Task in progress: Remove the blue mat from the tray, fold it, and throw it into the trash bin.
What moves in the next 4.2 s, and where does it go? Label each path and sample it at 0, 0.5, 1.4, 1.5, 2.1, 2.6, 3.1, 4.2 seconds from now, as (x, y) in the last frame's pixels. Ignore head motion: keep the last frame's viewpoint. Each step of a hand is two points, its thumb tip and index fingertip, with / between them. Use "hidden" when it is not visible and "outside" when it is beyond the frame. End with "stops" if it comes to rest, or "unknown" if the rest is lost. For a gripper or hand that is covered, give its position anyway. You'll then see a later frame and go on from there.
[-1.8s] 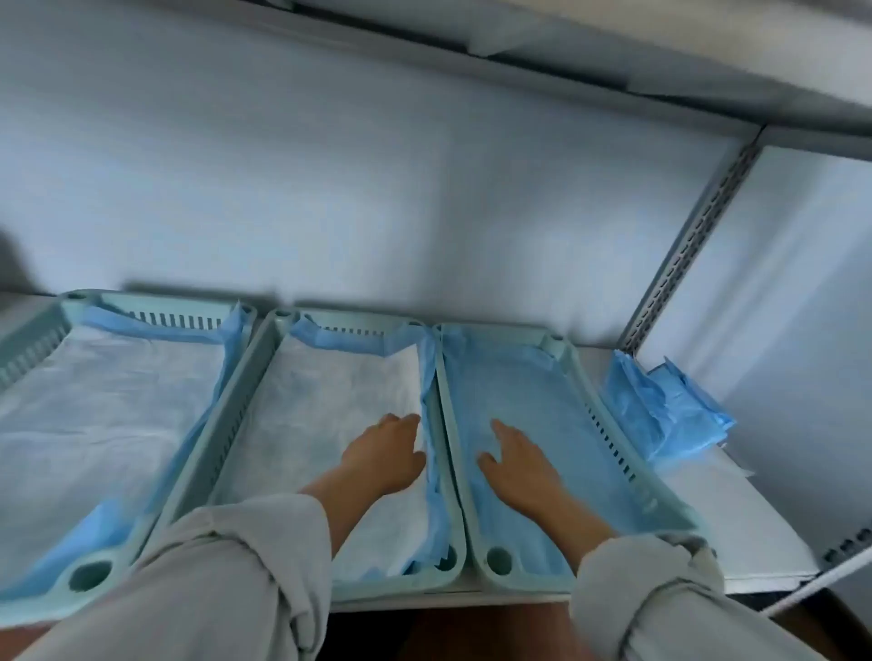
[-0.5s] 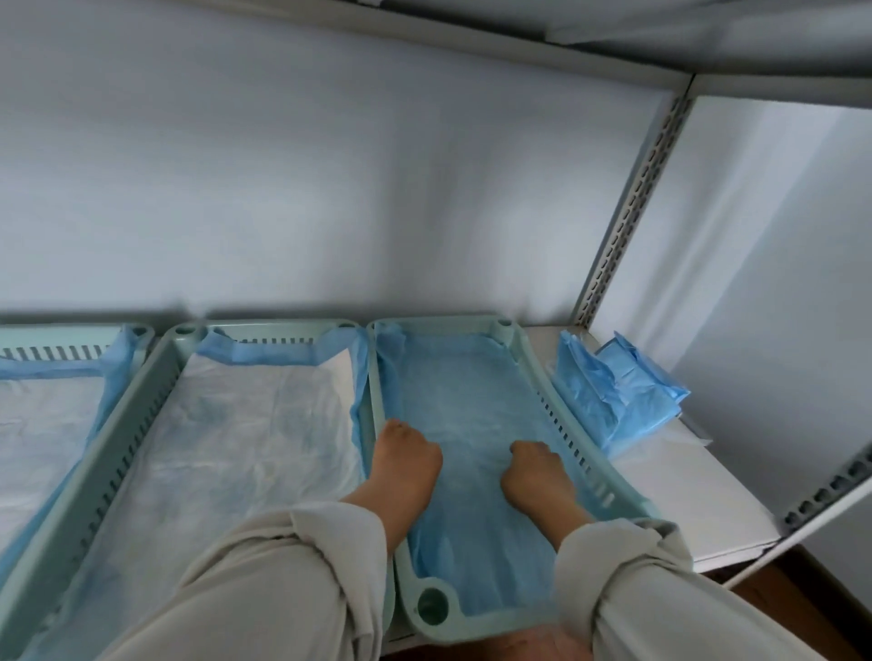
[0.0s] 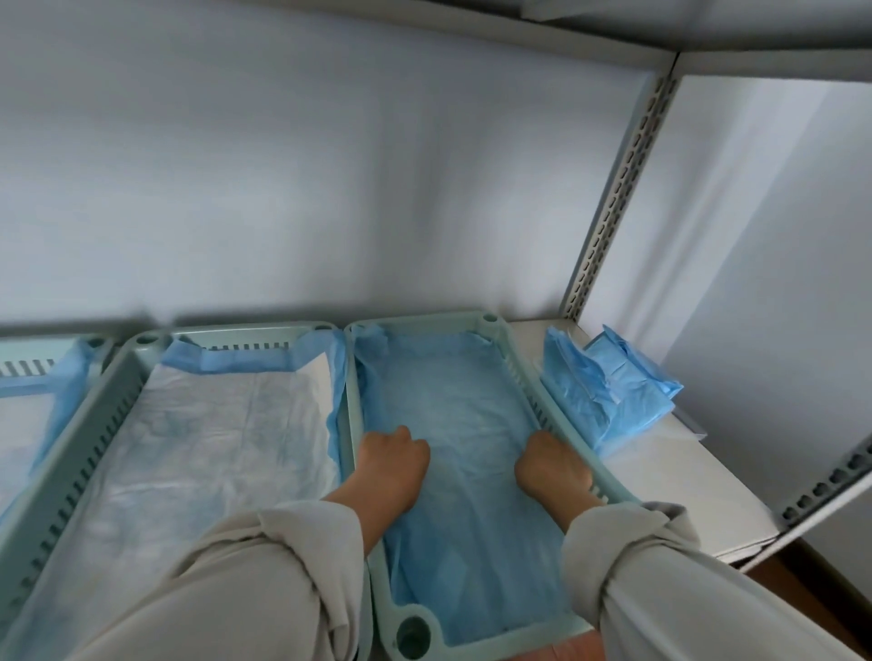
blue mat: (466, 463) (467, 469) (473, 477) (475, 478) (482, 483) (500, 427) (523, 485) (498, 399)
left hand: (408, 470)/(414, 446) (410, 468)/(417, 448) (431, 470)/(426, 453) (440, 467)/(436, 453) (459, 465)/(433, 468) (477, 435)/(448, 448) (426, 466)/(412, 467) (390, 353)/(400, 371)
right hand: (535, 456)/(538, 445) (533, 444)/(537, 430) (510, 446)/(522, 435) (516, 464)/(530, 452) (526, 456)/(514, 420) (540, 381)/(535, 338) (587, 408)/(579, 387) (613, 365)/(606, 346)

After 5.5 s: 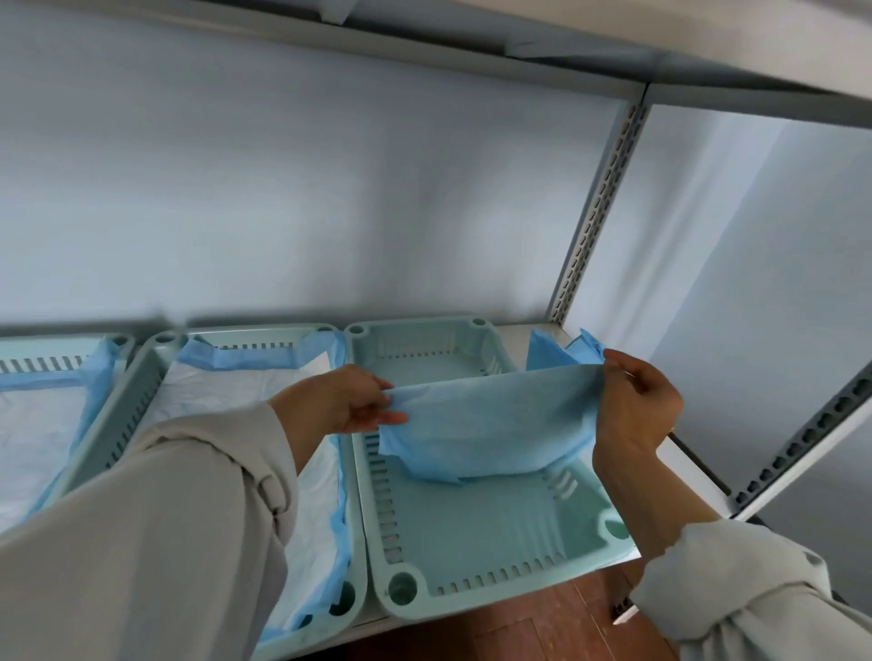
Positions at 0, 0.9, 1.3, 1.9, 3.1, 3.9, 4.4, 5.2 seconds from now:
blue mat: (493, 420) (487, 440) (479, 454) (461, 471) (466, 477) (463, 482) (468, 484) (462, 439)
left hand: (387, 404)/(395, 392) (420, 449)/(411, 431) (453, 504)/(468, 485) (438, 526)/(447, 507) (423, 484)/(432, 456) (399, 415)/(382, 401) (414, 472)/(433, 446) (417, 495)/(430, 474)
right hand: (618, 374)/(607, 349) (466, 514)/(465, 481) (459, 550)/(437, 536) (521, 504)/(501, 478) (523, 497)/(513, 473) (521, 466)/(525, 444) (514, 483)/(530, 467) (539, 454)/(516, 430)

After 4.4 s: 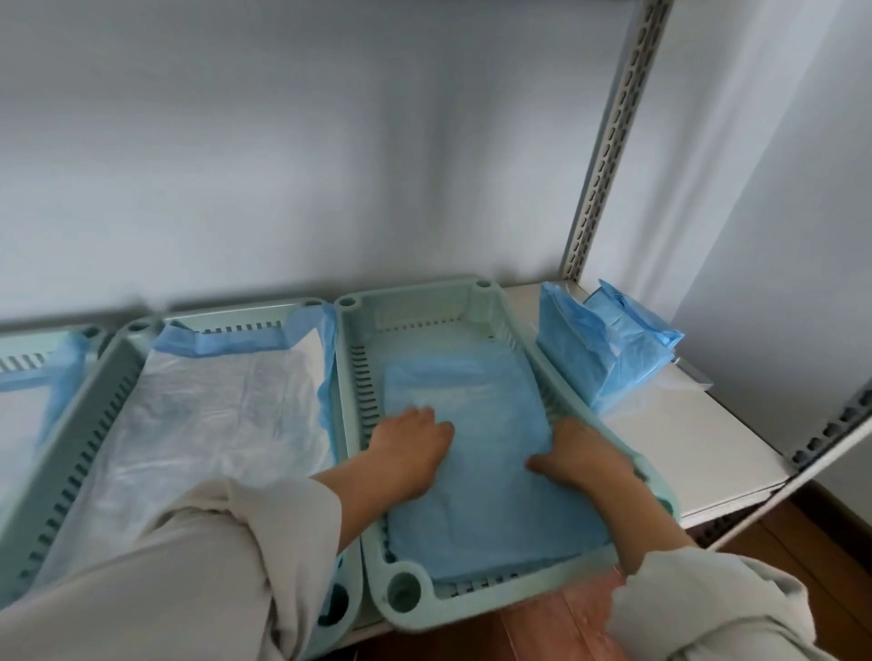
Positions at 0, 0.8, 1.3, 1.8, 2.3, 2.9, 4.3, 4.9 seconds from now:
blue mat: (480, 463) (467, 414) (478, 446) (467, 439) (477, 435) (477, 419) (487, 443) (489, 443)
left hand: (417, 453)/(438, 423) (420, 481)/(434, 456) (404, 435)/(424, 435) (445, 436)/(463, 407) (450, 490)/(459, 416) (492, 518)/(483, 428) (462, 452)/(448, 456) (437, 466)/(430, 463)
right hand: (532, 459)/(550, 439) (559, 426)/(529, 399) (527, 422)/(553, 414) (504, 430)/(485, 423) (534, 447)/(542, 409) (511, 446)/(517, 445) (517, 436)/(543, 428) (527, 472)/(537, 466)

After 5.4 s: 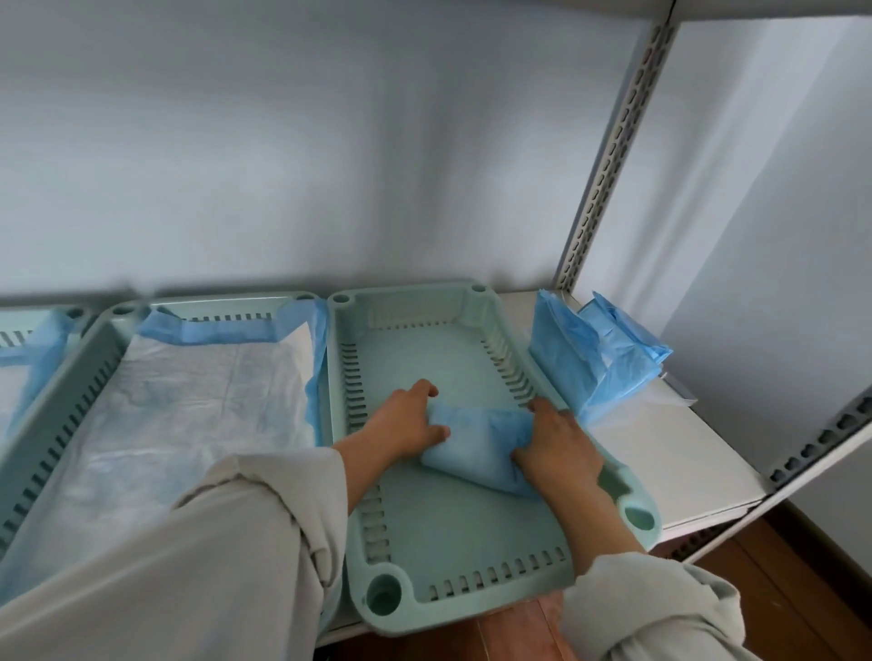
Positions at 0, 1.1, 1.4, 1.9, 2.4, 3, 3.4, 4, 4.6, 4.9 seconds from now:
blue mat: (480, 444) (447, 432) (389, 448) (178, 523) outside outside outside outside outside outside
left hand: (446, 426)/(432, 388) (430, 402)/(423, 394) (370, 408)/(360, 409) (127, 472)/(114, 486) outside outside outside outside outside outside
right hand: (524, 446)/(530, 407) (453, 419)/(469, 425) (407, 431)/(405, 418) (261, 465)/(268, 491) outside outside outside outside outside outside

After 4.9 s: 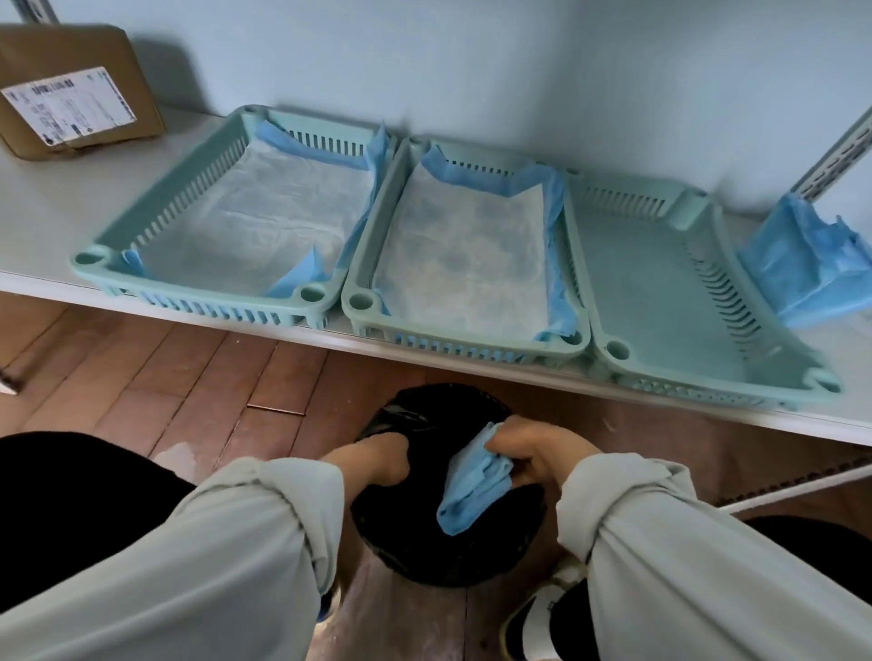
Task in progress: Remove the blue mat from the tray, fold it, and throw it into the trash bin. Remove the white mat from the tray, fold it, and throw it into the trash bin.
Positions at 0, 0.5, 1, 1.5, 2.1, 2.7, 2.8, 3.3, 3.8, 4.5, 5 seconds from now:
blue mat: (474, 481) (460, 491) (446, 500) (432, 510) (432, 510) hidden hidden hidden hidden hidden hidden
white mat with blue edges: (470, 249) (470, 249) (470, 249) (470, 249) (470, 249) (469, 268) (469, 269) (470, 276) (469, 278) (480, 274) (472, 264)
trash bin with black liner: (443, 491) (448, 397) stops
left hand: (397, 463)/(399, 452) (418, 443)/(417, 432) (420, 444)/(417, 439) (434, 411)/(448, 409) (415, 301)/(436, 301) (418, 259)/(424, 241) (425, 255)/(431, 235) (427, 247)/(429, 243) (450, 233)/(444, 227) (450, 239)/(430, 247) (412, 173)/(416, 155)

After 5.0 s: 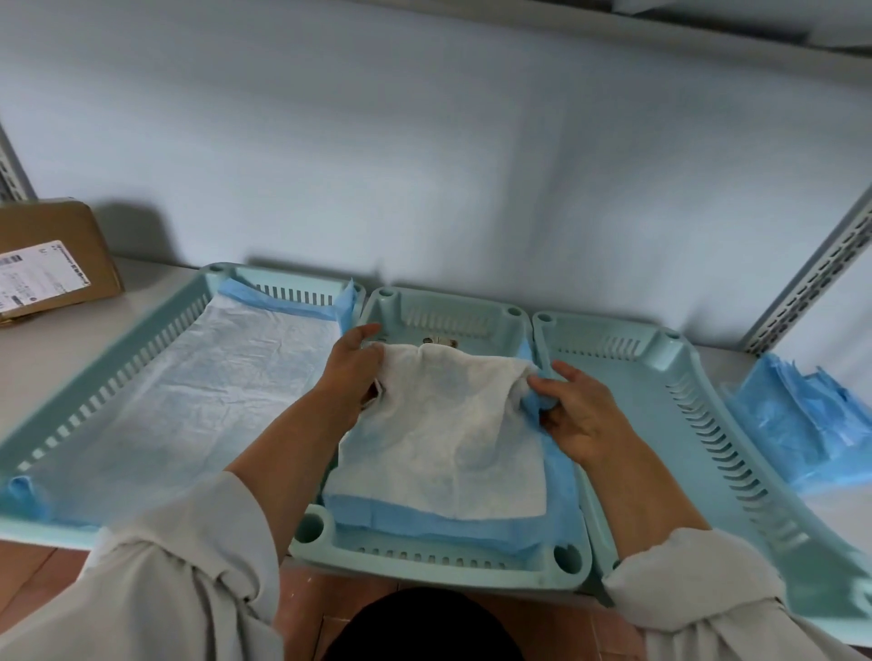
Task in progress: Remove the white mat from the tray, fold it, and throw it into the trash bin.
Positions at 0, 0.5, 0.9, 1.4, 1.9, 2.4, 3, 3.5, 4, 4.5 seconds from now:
white mat with blue edges: (447, 439) (444, 447) (438, 448) (433, 429) (451, 403) (464, 422) (440, 402) (460, 416) (457, 437) (446, 434)
left hand: (376, 348)/(382, 325) (406, 352)/(428, 330) (404, 354)/(399, 348) (394, 318)/(396, 329) (377, 398)/(402, 400) (438, 464)/(435, 430) (483, 411)/(490, 406) (492, 403)/(484, 397) (475, 419)/(472, 417) (493, 449)/(516, 415)
right hand: (525, 384)/(541, 365) (500, 390)/(521, 341) (480, 370)/(477, 370) (507, 404)/(508, 418) (511, 425)/(501, 421) (517, 442)/(534, 417) (529, 407)/(531, 372) (497, 400)/(499, 399) (516, 418)/(525, 399) (498, 404)/(505, 448)

